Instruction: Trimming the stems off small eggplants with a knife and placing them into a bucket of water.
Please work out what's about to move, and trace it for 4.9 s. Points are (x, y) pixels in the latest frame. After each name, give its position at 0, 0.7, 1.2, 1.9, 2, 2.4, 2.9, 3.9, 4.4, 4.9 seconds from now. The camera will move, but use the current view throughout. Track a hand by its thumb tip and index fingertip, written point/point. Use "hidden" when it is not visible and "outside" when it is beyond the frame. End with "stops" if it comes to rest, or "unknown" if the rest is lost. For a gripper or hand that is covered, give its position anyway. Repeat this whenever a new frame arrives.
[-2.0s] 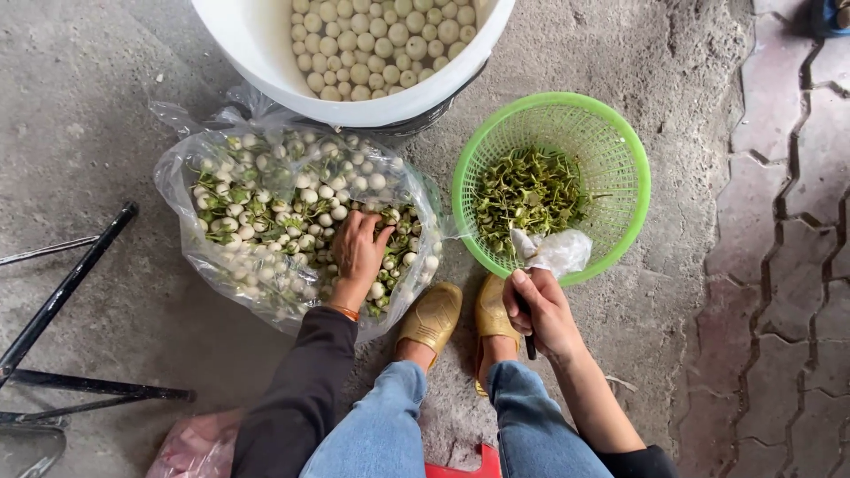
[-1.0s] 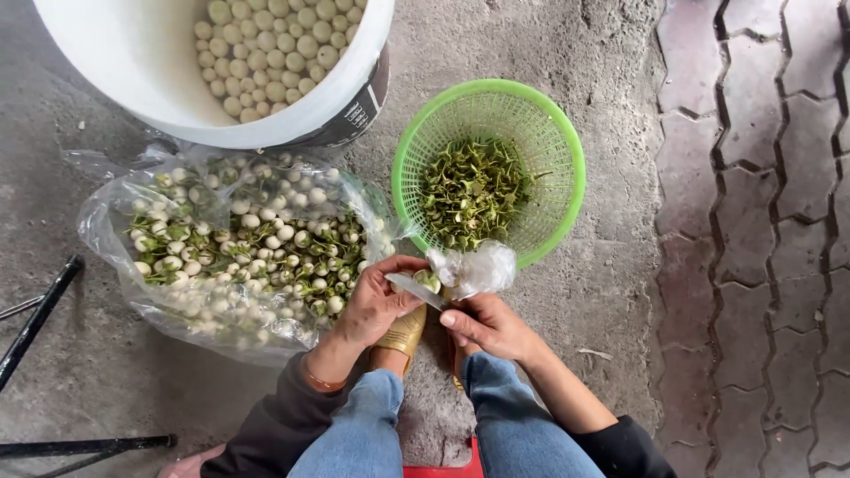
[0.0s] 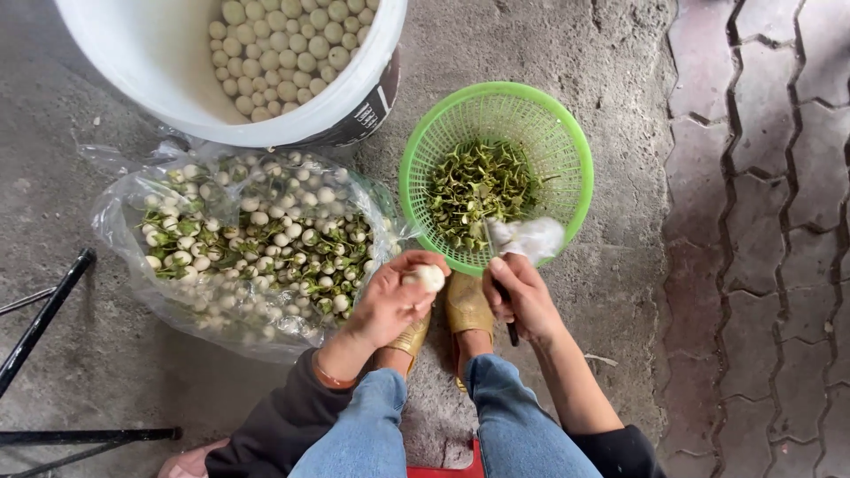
knife with black handle: (501, 281) (493, 287) (475, 294) (465, 285) (466, 289) (476, 296) (496, 289) (502, 266) (488, 262) (490, 265)
small white eggplant: (429, 278) hidden hidden (438, 288) (439, 293) (428, 287) (426, 266) (182, 25) hidden hidden
small white eggplant: hidden hidden hidden (457, 262) (456, 264) (468, 277) (460, 258) outside hidden hidden
left hand: (422, 282)/(433, 257) (336, 243)/(336, 226) (316, 242)/(310, 225) (448, 272)/(451, 252) (452, 277)/(454, 254) (470, 289)/(467, 267) (468, 275)/(461, 248) (217, 77)/outside (341, 208)/(326, 177) (339, 223)/(332, 214)
right hand: (496, 255)/(495, 290) (489, 255)/(486, 294) (467, 260)/(469, 302) (465, 299)/(473, 321) (468, 302)/(479, 326) (479, 298)/(486, 307) (490, 277)/(494, 315) (499, 262)/(500, 296) (485, 262)/(470, 239) (490, 262)/(486, 285)

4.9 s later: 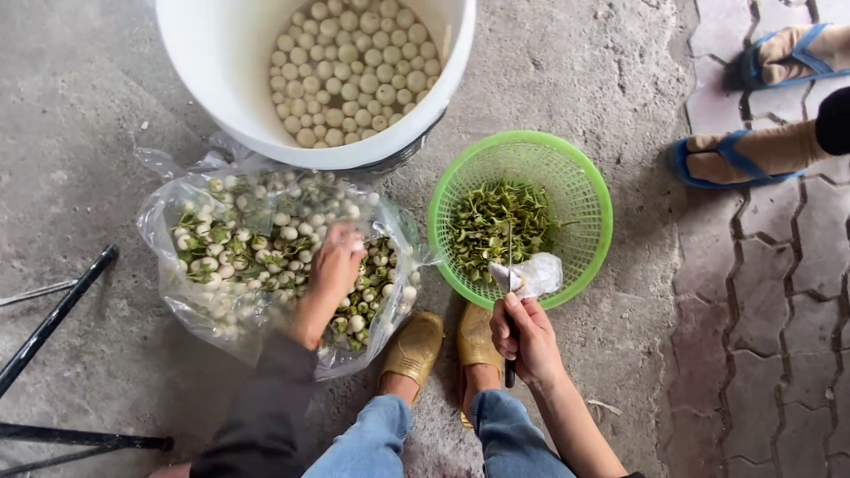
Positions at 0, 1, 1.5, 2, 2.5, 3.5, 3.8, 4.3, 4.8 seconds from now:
knife with black handle: (510, 297) (487, 318) (486, 329) (481, 319) (519, 294) (465, 326) (473, 323) (537, 304) (508, 300)
small white eggplant: (356, 246) (474, 306) (473, 300) (467, 286) hidden hidden hidden hidden hidden
left hand: (362, 243)/(356, 233) (481, 318)/(483, 299) (480, 312)/(474, 285) (456, 284)/(467, 272) (382, 279)/(386, 266) (461, 320)/(458, 299) (476, 322)/(473, 308) (397, 277)/(408, 273) (346, 267)/(337, 249)
right hand: (511, 294)/(505, 316) (485, 323)/(487, 337) (493, 333)/(488, 353) (485, 319)/(482, 358) (515, 291)/(505, 329) (468, 331)/(472, 349) (482, 333)/(483, 333) (532, 287)/(524, 321) (506, 286)/(498, 325)

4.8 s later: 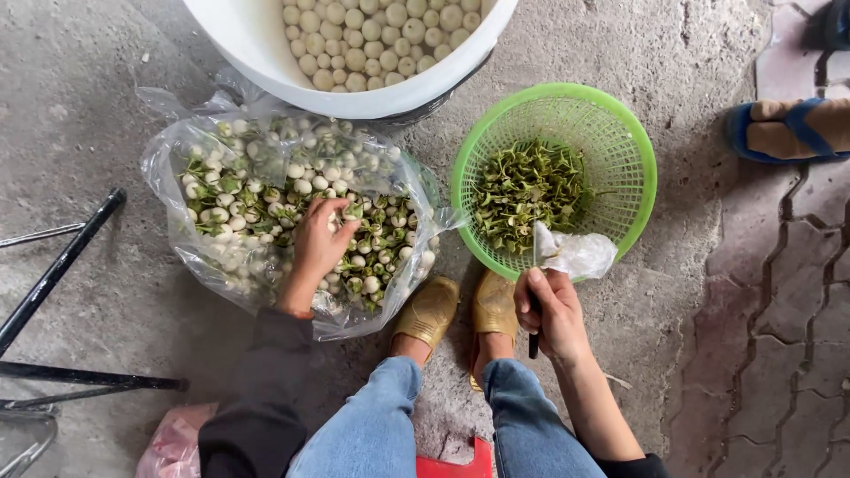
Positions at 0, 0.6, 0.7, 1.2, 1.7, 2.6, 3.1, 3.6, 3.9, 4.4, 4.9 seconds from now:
knife with black handle: (535, 279) (474, 308) (477, 304) (536, 292) (550, 290) (548, 278) (493, 284) (497, 287) (550, 274) (563, 275) (533, 275)
small white eggplant: hidden hidden (441, 296) (474, 273) hidden hidden hidden hidden hidden hidden hidden
small white eggplant: hidden (467, 286) (475, 291) (495, 277) (401, 257) hidden hidden hidden hidden hidden hidden
small white eggplant: hidden hidden hidden hidden hidden hidden (455, 256) (485, 269) (504, 277) hidden hidden
left hand: (360, 229)/(351, 209) (474, 314)/(475, 284) (483, 315)/(481, 290) (498, 294)/(505, 264) (413, 254)/(409, 244) (366, 256)/(360, 253) (452, 251)/(456, 238) (490, 285)/(492, 270) (494, 276)/(510, 262) (384, 209)/(379, 198) (390, 197)/(379, 186)
right hand: (534, 264)/(522, 304) (482, 320)/(488, 339) (487, 314)/(491, 330) (529, 287)/(525, 316) (545, 271)/(538, 309) (548, 268)/(539, 305) (499, 295)/(500, 325) (504, 304)/(496, 304) (556, 273)/(545, 295) (568, 260)/(556, 282) (534, 264)/(525, 296)

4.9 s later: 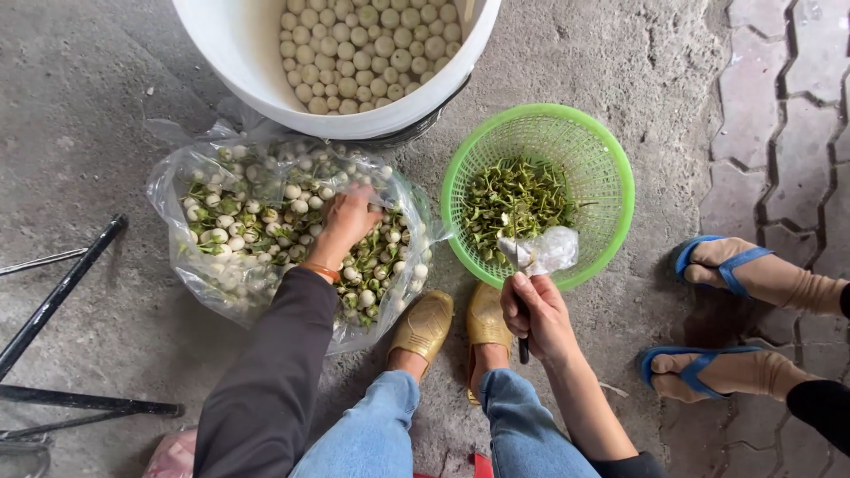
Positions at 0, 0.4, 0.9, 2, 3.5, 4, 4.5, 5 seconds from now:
knife with black handle: (519, 281) (463, 299) (471, 304) (522, 289) (516, 278) (467, 314) (485, 312) (499, 312)
small white eggplant: hidden (415, 271) (465, 292) (466, 253) hidden hidden hidden hidden
small white eggplant: hidden hidden hidden hidden (370, 230) (461, 291) (473, 296) (472, 290)
left hand: (381, 214)/(371, 204) (403, 272)/(413, 253) (471, 308)/(471, 287) (457, 252)/(476, 245) (382, 235)/(368, 220) (459, 303)/(463, 276) (476, 304)/(478, 287) (475, 298)/(478, 272)
right hand: (519, 270)/(512, 302) (465, 308)/(472, 340) (478, 314)/(478, 318) (518, 296)/(511, 338) (517, 276)/(512, 308) (466, 324)/(476, 350) (492, 315)/(486, 318) (495, 315)/(490, 333)

